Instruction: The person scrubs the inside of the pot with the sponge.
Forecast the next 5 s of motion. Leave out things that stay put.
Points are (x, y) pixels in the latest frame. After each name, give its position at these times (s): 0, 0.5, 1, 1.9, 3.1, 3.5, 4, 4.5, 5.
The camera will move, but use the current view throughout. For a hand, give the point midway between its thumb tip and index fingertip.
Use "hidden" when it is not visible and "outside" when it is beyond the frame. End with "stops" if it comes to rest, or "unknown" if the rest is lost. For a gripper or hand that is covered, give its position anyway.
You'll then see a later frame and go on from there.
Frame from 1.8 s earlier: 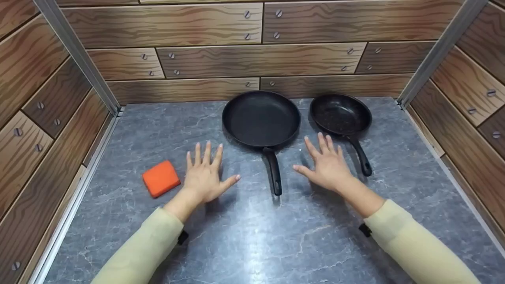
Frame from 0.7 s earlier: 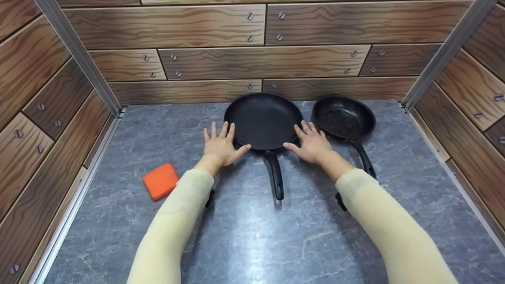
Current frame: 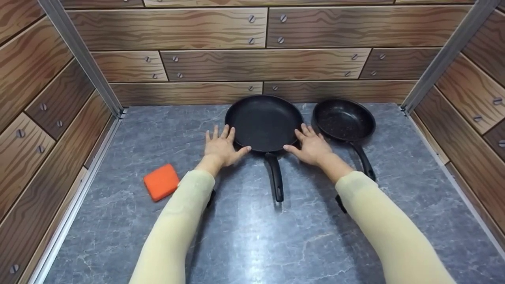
large black frying pan: (264, 125) (265, 129) (267, 136) (270, 145) (272, 153) stops
left hand: (249, 141) (250, 146) (252, 154) (254, 164) (255, 173) unknown
right hand: (297, 142) (299, 147) (302, 155) unknown

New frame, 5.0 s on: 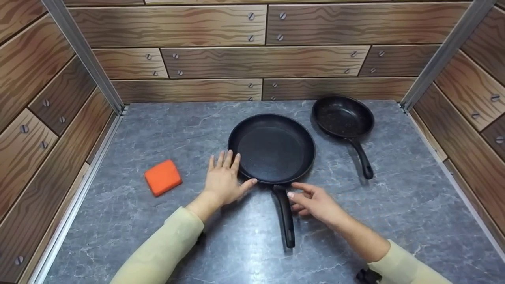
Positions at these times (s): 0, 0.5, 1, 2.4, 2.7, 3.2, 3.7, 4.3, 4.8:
orange sponge: (163, 177) (163, 177) hidden (166, 176) (174, 167) (209, 153) (240, 152) (249, 165) (249, 166)
right hand: (297, 192) (290, 195) stops

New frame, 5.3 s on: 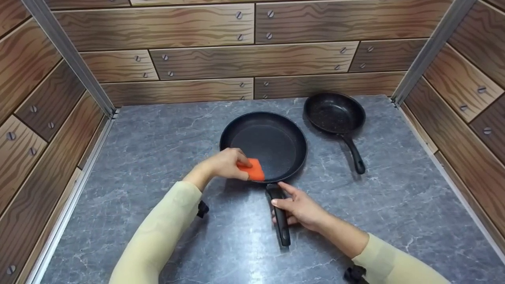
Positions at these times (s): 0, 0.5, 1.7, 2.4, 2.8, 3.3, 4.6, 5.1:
orange sponge: (249, 169) (255, 171) (279, 171) (290, 164) (292, 159) (294, 152) (292, 141) (291, 138)
left hand: (257, 174) (263, 176) (285, 176) (297, 167) (300, 163) (303, 156) (300, 149) (298, 149)

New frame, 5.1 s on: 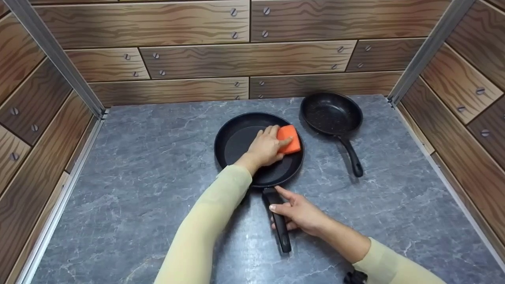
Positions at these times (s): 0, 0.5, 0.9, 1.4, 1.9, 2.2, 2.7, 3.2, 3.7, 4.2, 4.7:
orange sponge: (287, 140) (281, 134) (273, 130) (263, 127) (255, 126) (250, 125) (243, 125) (235, 127) (229, 130) (225, 133) (223, 138)
left hand: (294, 151) (290, 144) (284, 140) (273, 136) (265, 134) (260, 132) (254, 131) (246, 131) (237, 138) (233, 143) (232, 149)

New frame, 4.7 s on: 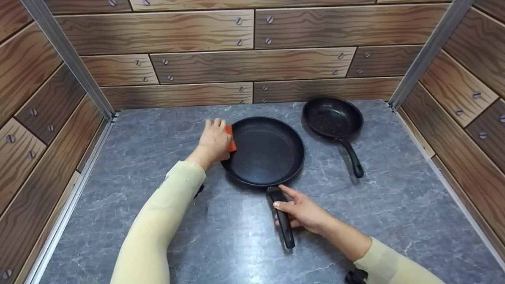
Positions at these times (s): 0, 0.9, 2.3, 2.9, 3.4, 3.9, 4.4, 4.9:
orange sponge: (227, 140) (227, 156) (240, 173) (244, 175) (251, 177) (259, 177) (267, 177) (275, 176)
left hand: (236, 150) (235, 162) (247, 176) (252, 178) (260, 180) (267, 180) (275, 181) (282, 179)

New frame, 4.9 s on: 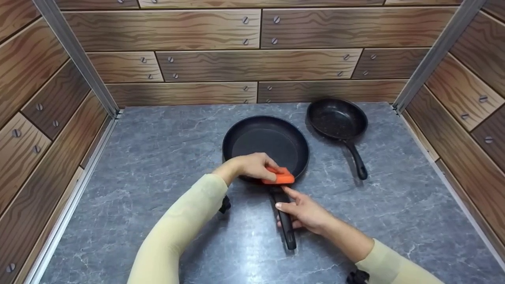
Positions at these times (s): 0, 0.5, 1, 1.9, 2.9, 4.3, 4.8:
orange sponge: (279, 176) (287, 171) (290, 163) (286, 150) (260, 137) (248, 149) (248, 154)
left hand: (286, 179) (293, 174) (296, 170) (294, 159) (271, 147) (259, 158) (258, 163)

